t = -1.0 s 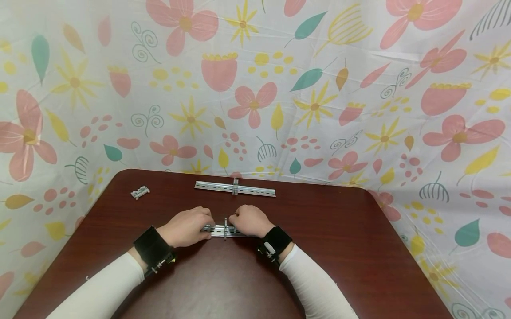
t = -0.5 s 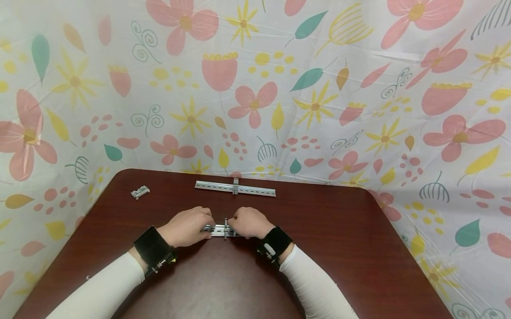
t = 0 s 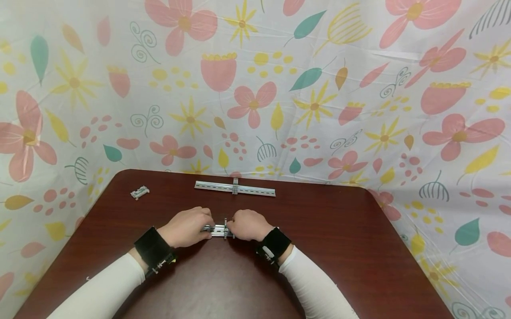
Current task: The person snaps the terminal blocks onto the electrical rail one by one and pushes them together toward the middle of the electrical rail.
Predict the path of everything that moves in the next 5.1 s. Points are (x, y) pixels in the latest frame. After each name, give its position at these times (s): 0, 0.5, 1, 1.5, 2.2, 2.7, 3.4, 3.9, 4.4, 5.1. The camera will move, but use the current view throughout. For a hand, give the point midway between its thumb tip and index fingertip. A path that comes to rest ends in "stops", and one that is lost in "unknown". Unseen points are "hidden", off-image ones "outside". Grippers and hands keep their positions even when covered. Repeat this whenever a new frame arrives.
left hand: (219, 234) (219, 235) (219, 234) (219, 235) (219, 234) (221, 233) (193, 199) (170, 183) (156, 186) (150, 190)

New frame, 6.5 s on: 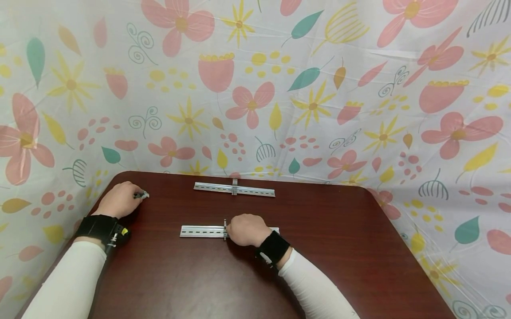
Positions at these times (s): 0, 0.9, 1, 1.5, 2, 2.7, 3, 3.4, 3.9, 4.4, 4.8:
grey terminal block: (141, 195) (148, 194) (150, 194) (164, 192) (176, 194) (198, 201) (207, 205) (214, 209) (217, 211) (220, 203) (218, 204)
left hand: (150, 197) (158, 196) (160, 195) (173, 195) (185, 196) (205, 204) (214, 209) (221, 212) (222, 214) (221, 210) (220, 208)
right hand: (241, 235) (241, 233) (242, 233) (242, 227) (241, 220) (239, 210) (235, 211) (231, 213) (230, 215) (235, 208) (234, 207)

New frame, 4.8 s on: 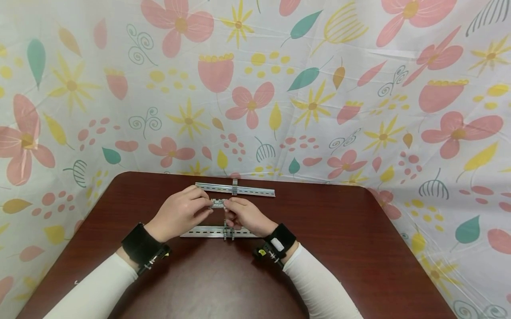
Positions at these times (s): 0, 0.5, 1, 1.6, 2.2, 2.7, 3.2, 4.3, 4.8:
grey terminal block: (218, 204) (216, 201) (220, 195) (223, 198) (227, 199) (234, 198) (238, 203) (241, 219) (241, 225)
left hand: (220, 208) (216, 204) (220, 202) (225, 205) (226, 213) (224, 229) (220, 234) (219, 238) (218, 238)
right hand: (234, 207) (233, 206) (233, 203) (233, 205) (239, 202) (245, 200) (248, 203) (252, 215) (251, 221)

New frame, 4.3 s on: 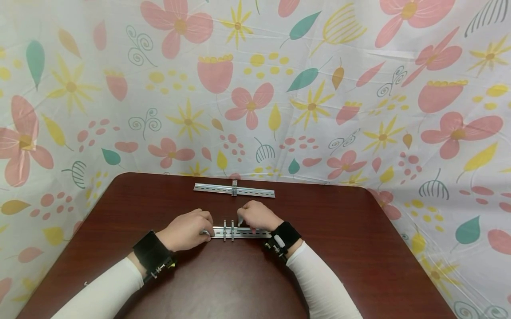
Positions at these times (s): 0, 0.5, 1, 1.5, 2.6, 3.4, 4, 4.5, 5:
grey terminal block: (240, 220) (240, 226) (241, 227) (241, 230) stops
right hand: (252, 216) (251, 222) (250, 224) (249, 228) (249, 231) stops

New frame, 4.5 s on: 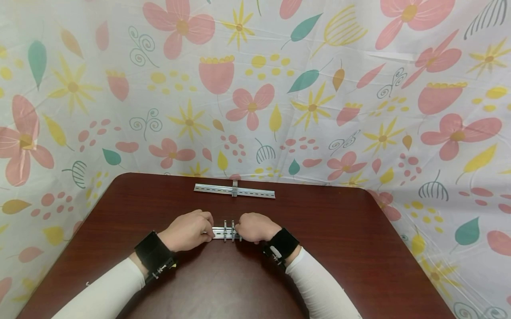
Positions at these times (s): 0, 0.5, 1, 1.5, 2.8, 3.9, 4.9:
left hand: (219, 239) (219, 239) (219, 238) (226, 228) (231, 232) (230, 233) (204, 226)
right hand: (249, 233) (248, 234) (249, 231) (252, 230) (250, 232) (251, 233) (269, 232)

